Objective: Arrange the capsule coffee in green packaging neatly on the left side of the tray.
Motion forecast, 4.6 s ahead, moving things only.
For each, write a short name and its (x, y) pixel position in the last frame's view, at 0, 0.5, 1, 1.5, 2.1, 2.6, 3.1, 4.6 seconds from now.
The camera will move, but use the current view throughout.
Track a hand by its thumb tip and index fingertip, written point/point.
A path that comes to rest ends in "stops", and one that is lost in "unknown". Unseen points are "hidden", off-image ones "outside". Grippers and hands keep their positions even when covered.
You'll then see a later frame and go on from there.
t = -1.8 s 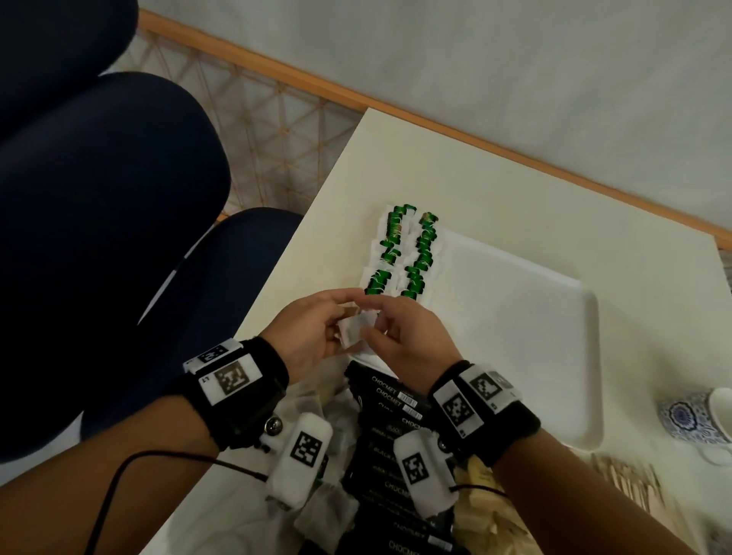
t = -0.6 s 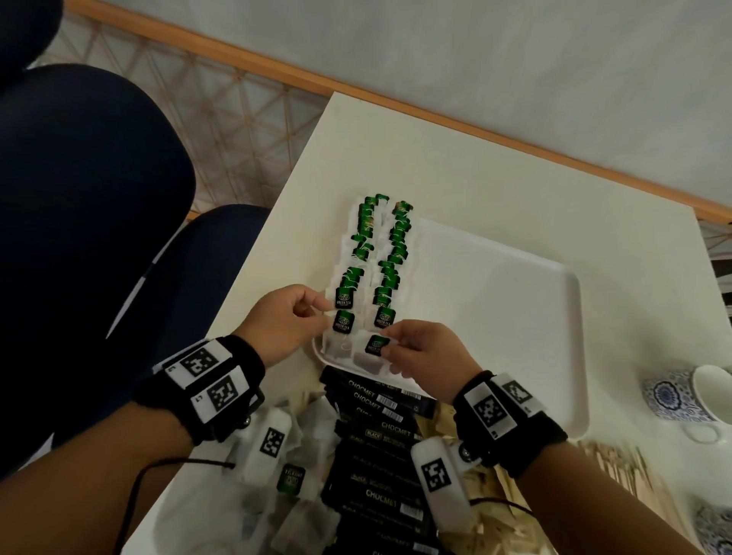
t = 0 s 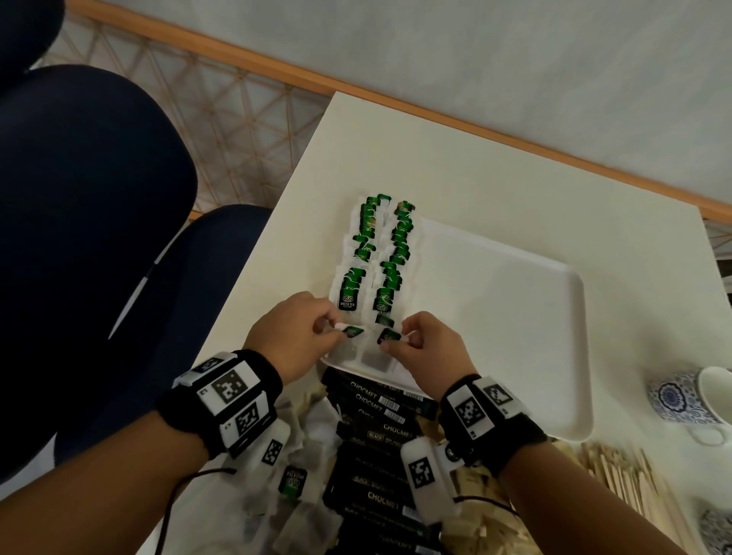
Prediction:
white sachet with green tag: (348, 340) (351, 338) (348, 332) (340, 319) (344, 315) stops
white sachet with green tag: (383, 344) (384, 345) (388, 338) (378, 332) (381, 324) stops
left hand: (347, 331)/(343, 330) (339, 333)/(340, 332) (354, 345)/(333, 323) (341, 318)/(325, 315) (336, 333)/(330, 273) (349, 318)/(358, 275) (358, 256)/(340, 246) (283, 486)/(286, 392)
right hand: (382, 339)/(400, 330) (392, 342)/(400, 323) (384, 352)/(401, 313) (387, 330)/(401, 288) (374, 345)/(412, 285) (374, 334)/(393, 302) (423, 286)/(436, 254) (340, 465)/(331, 451)

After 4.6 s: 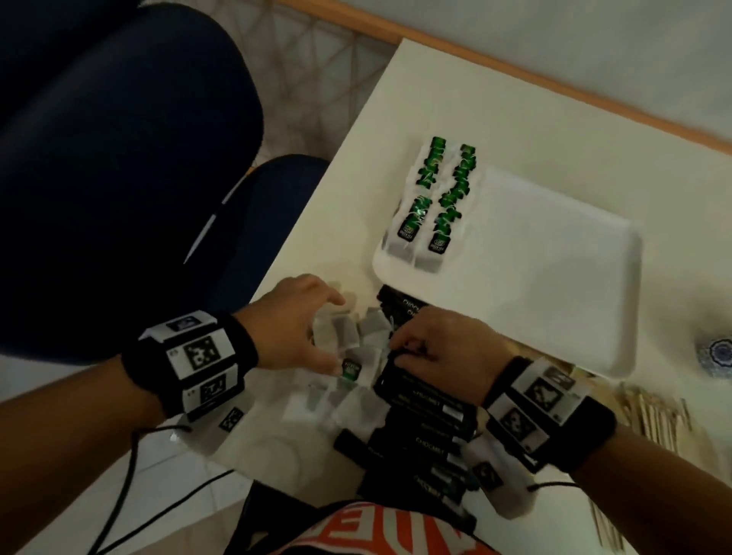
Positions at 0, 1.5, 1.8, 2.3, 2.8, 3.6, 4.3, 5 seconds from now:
bunch of white sachets with green tags: (337, 334) (330, 361) (331, 359) (314, 340) (327, 359) (311, 329) (316, 306) (339, 307)
white sachet with green tag: hidden hidden hidden hidden hidden hidden (363, 339) (384, 283)
left hand: (345, 366)/(348, 298) (343, 426)/(339, 322) (328, 407)/(346, 335) (316, 332)/(324, 328) (322, 399)/(340, 355) (324, 324)/(333, 321) (321, 289)/(345, 286) (358, 295)/(378, 289)
right hand: (395, 356)/(386, 347) (362, 375)/(352, 368) (344, 420)/(343, 379) (361, 355)/(355, 347) (360, 357)/(372, 309) (371, 331)/(364, 319) (369, 339)/(358, 308) (384, 275)/(381, 265)

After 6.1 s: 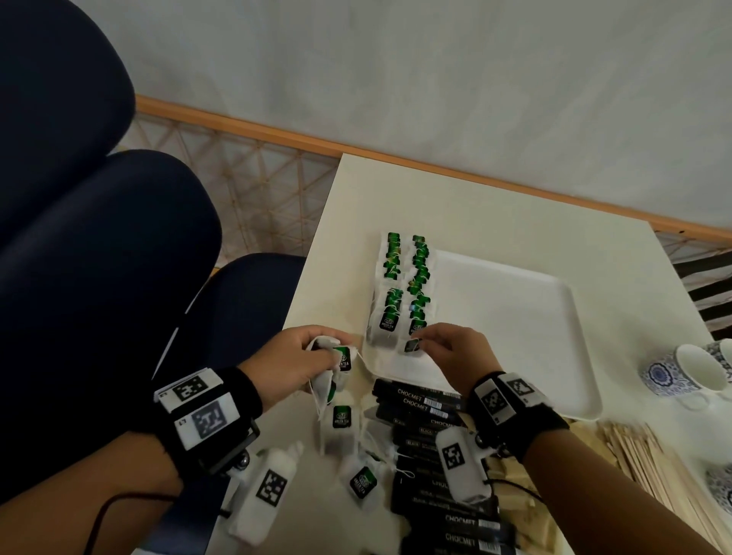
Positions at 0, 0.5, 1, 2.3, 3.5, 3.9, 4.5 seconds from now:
bunch of white sachets with green tags: (329, 370) (326, 361) (314, 390) (307, 399) (323, 389) (323, 384) (331, 393)
white sachet with green tag: (341, 426) (341, 426) (340, 429) (380, 336) stops
white sachet with green tag: hidden hidden hidden hidden (400, 361) (409, 343) (405, 358)
left hand: (338, 353)/(356, 338) (335, 346)/(352, 333) (322, 372)/(338, 358) (315, 383)/(330, 368) (331, 380)/(343, 370) (328, 373)/(341, 364) (335, 382)/(352, 369)
right hand: (424, 341)/(411, 338) (428, 322)/(427, 314) (352, 425)/(342, 406) (389, 322)/(381, 319) (410, 353)/(403, 353) (420, 333)/(418, 329) (328, 436)/(342, 401)

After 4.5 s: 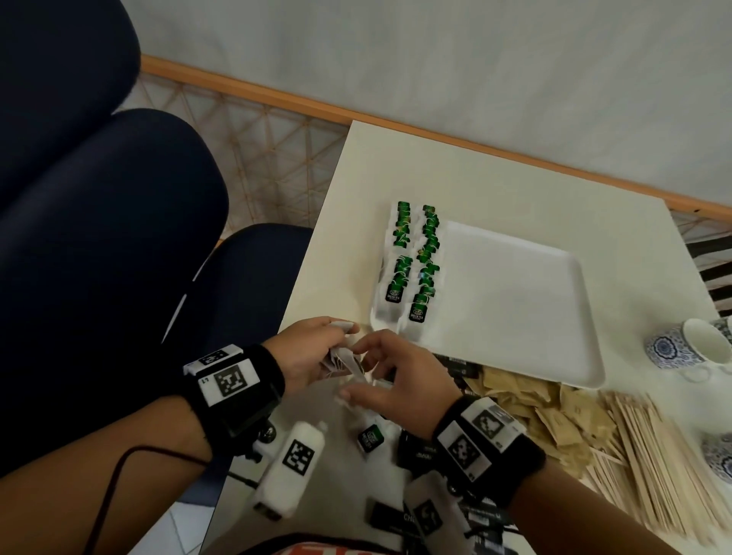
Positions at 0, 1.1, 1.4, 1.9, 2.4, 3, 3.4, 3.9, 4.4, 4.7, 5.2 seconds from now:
bunch of white sachets with green tags: (341, 352) (344, 371) (334, 359) (325, 341) (342, 328) (342, 319) (334, 322) (339, 331) (337, 333) (345, 328) (353, 337)
white sachet with green tag: hidden (381, 370) (378, 323) (387, 306) (385, 294) stops
white sachet with green tag: hidden hidden hidden hidden hidden (374, 322) (376, 332) (382, 317) (417, 319) stops
left hand: (345, 341)/(362, 331) (375, 357)/(383, 368) (355, 340)/(359, 349) (329, 314)/(345, 318) (339, 327)/(355, 314) (353, 324)/(368, 302) (344, 329)/(363, 307) (371, 323)/(365, 324) (339, 319)/(354, 322) (357, 316)/(365, 326) (357, 313)/(374, 326)
right hand: (340, 389)/(353, 357) (387, 359)/(376, 351) (394, 324)/(393, 320) (400, 297)/(392, 295) (393, 294)/(391, 283) (367, 332)/(364, 313) (387, 325)/(375, 323) (383, 298)/(382, 283) (426, 309)/(409, 305) (425, 309)/(410, 307) (420, 299)/(410, 290)

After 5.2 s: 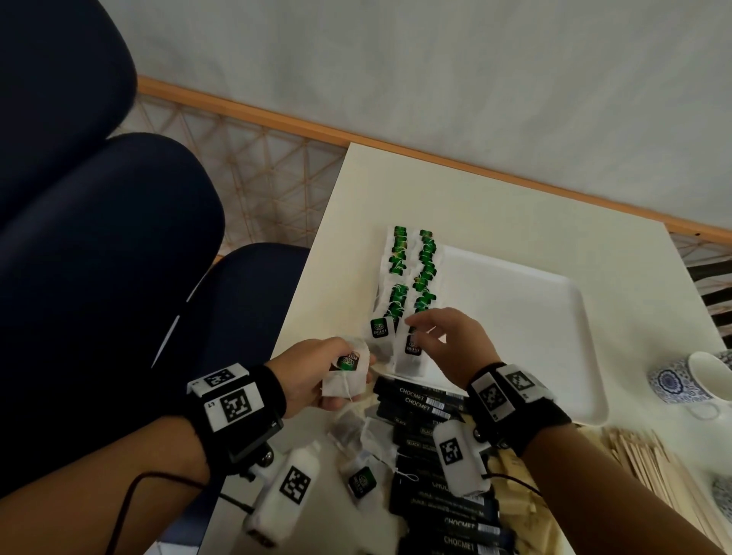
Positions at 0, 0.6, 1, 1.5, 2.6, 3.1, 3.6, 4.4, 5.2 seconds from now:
white sachet with green tag: hidden (367, 364) (365, 361) (378, 347) (383, 340) hidden hidden (391, 347) (394, 352)
white sachet with green tag: hidden (348, 398) (351, 395) (335, 379) (337, 354) (364, 346) (387, 357) (412, 352) (421, 356)
left hand: (349, 349)/(367, 361) (355, 356)/(381, 373) (351, 363)/(380, 377) (330, 374)/(354, 365) (342, 350)/(345, 337) (358, 338)/(360, 336) (356, 353)/(357, 335) (391, 362)/(366, 324) (382, 318)/(388, 314)
right hand: (415, 333)/(405, 322) (352, 388)/(344, 335) (364, 364)/(355, 353) (398, 340)/(383, 335) (389, 329)/(372, 316) (374, 339)/(372, 321) (399, 346)/(380, 332) (402, 370)/(434, 316) (409, 362)/(416, 338)

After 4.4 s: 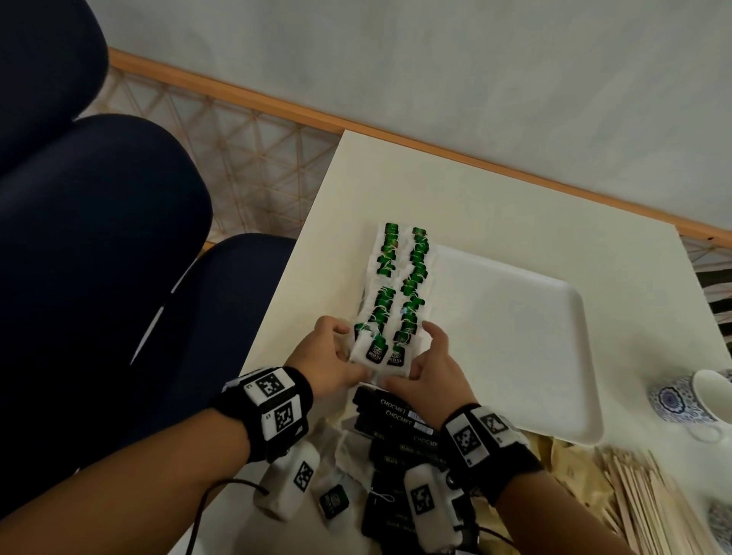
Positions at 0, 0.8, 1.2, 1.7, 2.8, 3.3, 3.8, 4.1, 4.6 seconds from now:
white sachet with green tag: (355, 454) (355, 454) (355, 454) (355, 454) (355, 454) (352, 446) (398, 426) (402, 421) (403, 398)
white sachets with green tag: (333, 501) (333, 501) (333, 501) (333, 501) (333, 501) (326, 461) (340, 440) (359, 431) (323, 446)
left hand: (373, 371)/(348, 329) (364, 324)/(373, 319) (365, 360)/(348, 327) (363, 371)/(350, 336) (343, 456)/(339, 413) (341, 475)/(332, 443) (352, 438)/(353, 414) (372, 466)/(356, 404) (332, 428)/(328, 426)
right hand: (384, 380)/(422, 323) (391, 372)/(401, 346) (407, 379)/(423, 333) (397, 378)/(423, 331) (381, 440)/(376, 423) (362, 456)/(358, 452) (404, 425)/(408, 424) (405, 428)/(394, 414) (421, 399)/(411, 385)

